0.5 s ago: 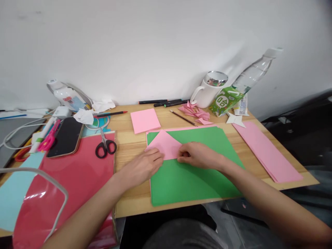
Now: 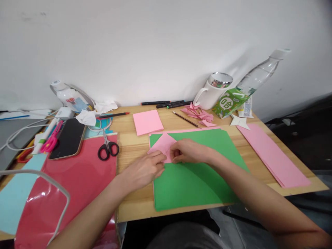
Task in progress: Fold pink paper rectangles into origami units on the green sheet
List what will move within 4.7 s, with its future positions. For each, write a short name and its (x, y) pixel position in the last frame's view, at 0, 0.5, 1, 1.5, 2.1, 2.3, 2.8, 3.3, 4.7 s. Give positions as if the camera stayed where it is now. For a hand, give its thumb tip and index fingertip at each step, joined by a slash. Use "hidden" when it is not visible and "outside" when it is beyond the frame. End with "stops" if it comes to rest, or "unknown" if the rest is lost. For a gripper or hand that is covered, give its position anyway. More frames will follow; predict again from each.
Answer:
folded pink paper: (164, 149) (165, 149) (166, 149) (158, 155) (154, 150) (155, 151) (156, 152) stops
left hand: (165, 168)/(163, 173) (158, 160)/(160, 159) (156, 160)/(159, 161) (167, 178)/(162, 178) (165, 157)/(165, 160) (163, 157)/(162, 154) (160, 160)/(168, 156) (161, 166)/(164, 161) (164, 176)/(167, 163)
right hand: (175, 161)/(174, 162) (176, 161)/(175, 162) (179, 155)/(179, 150) (165, 160)/(154, 154) (166, 161)/(168, 160) (167, 158)/(169, 161) (168, 157)/(169, 157) (174, 152)/(173, 153) (172, 154)/(171, 154)

